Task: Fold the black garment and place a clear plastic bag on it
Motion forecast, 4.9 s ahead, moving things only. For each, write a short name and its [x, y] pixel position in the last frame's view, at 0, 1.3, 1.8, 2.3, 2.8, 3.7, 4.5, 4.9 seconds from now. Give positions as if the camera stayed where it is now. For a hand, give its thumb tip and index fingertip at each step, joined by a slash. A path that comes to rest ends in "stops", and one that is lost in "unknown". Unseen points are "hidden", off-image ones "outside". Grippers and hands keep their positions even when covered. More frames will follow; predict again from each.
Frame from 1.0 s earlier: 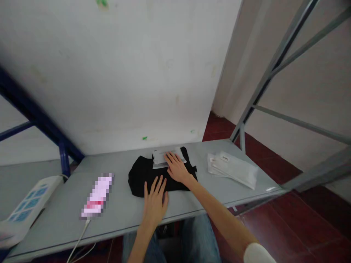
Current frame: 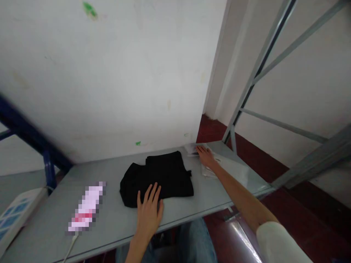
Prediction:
black garment: [156, 181] [159, 186] [154, 189] [155, 190] [153, 189] [153, 187] [157, 181] [175, 183]
left hand: [160, 201]/[162, 187] [146, 181]/[151, 179] [129, 171]/[129, 171] [136, 190]/[142, 187] [126, 208]/[130, 210] [126, 182]/[118, 192] [147, 160]/[144, 167] [172, 167]/[168, 171]
right hand: [202, 156]/[196, 148] [187, 173]/[181, 171] [186, 183]/[181, 178] [192, 199]/[185, 194] [192, 192]/[188, 193] [161, 173]/[158, 165] [142, 190]/[154, 171] [182, 185]/[186, 172]

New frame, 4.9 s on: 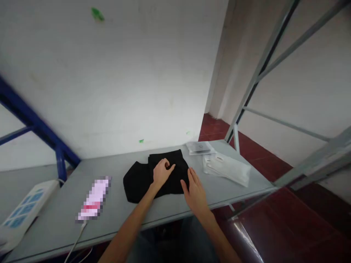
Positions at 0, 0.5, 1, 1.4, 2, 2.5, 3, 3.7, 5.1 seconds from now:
clear plastic bag with white label: [230, 168] [230, 168] [230, 168] [230, 168] [230, 168] [231, 168] [223, 168] [167, 169] [166, 165]
left hand: [173, 164]/[170, 167] [136, 177]/[136, 181] [165, 172]/[156, 166] [162, 180]/[165, 171] [161, 181]/[169, 172] [161, 180]/[168, 171] [166, 183]/[167, 172] [154, 183]/[157, 180] [159, 178]/[160, 180]
right hand: [183, 180]/[187, 168] [149, 176]/[154, 163] [161, 163]/[162, 157] [179, 169]/[178, 163] [170, 175]/[169, 165] [213, 170]/[212, 167] [212, 168]/[210, 167] [165, 181]/[163, 181] [186, 173]/[181, 167]

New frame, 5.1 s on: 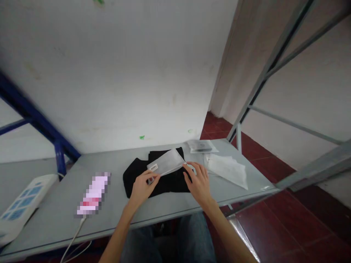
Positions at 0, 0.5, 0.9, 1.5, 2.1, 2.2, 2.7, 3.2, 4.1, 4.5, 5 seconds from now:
black garment: hidden hidden hidden [173, 174] [174, 172] [174, 172] [175, 168] [173, 170] [171, 171] [166, 167] [166, 167]
clear plastic bag with white label: [167, 163] [164, 162] [159, 160] [154, 160] [153, 160] [153, 160] [153, 160] [155, 162] [163, 164] stops
left hand: [159, 175]/[160, 177] [159, 171]/[161, 171] [154, 170]/[157, 166] [148, 170]/[153, 159] [148, 169]/[152, 159] [148, 169]/[152, 159] [149, 170]/[153, 159] [156, 180]/[162, 164] [165, 182]/[171, 167] [161, 176]/[165, 167] [157, 171]/[159, 167]
right hand: [187, 172]/[182, 165] [169, 175]/[167, 176] [160, 169]/[158, 161] [176, 168]/[179, 168] [169, 168]/[176, 166] [169, 168]/[174, 165] [175, 167]/[180, 160] [172, 169]/[175, 162] [170, 168]/[172, 164] [165, 165]/[167, 158] [170, 175]/[171, 168]

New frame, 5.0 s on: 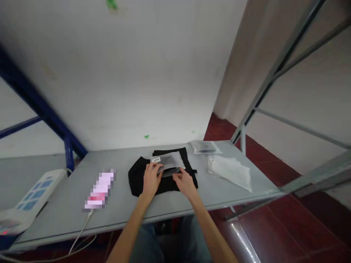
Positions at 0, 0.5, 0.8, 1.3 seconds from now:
left hand: [161, 170]/[163, 166] [173, 175]/[177, 167] [176, 173]/[180, 170] [170, 172]/[174, 171]
right hand: [174, 174]/[174, 168] [184, 170]/[180, 168] [182, 170]/[178, 171] [188, 169]/[186, 171]

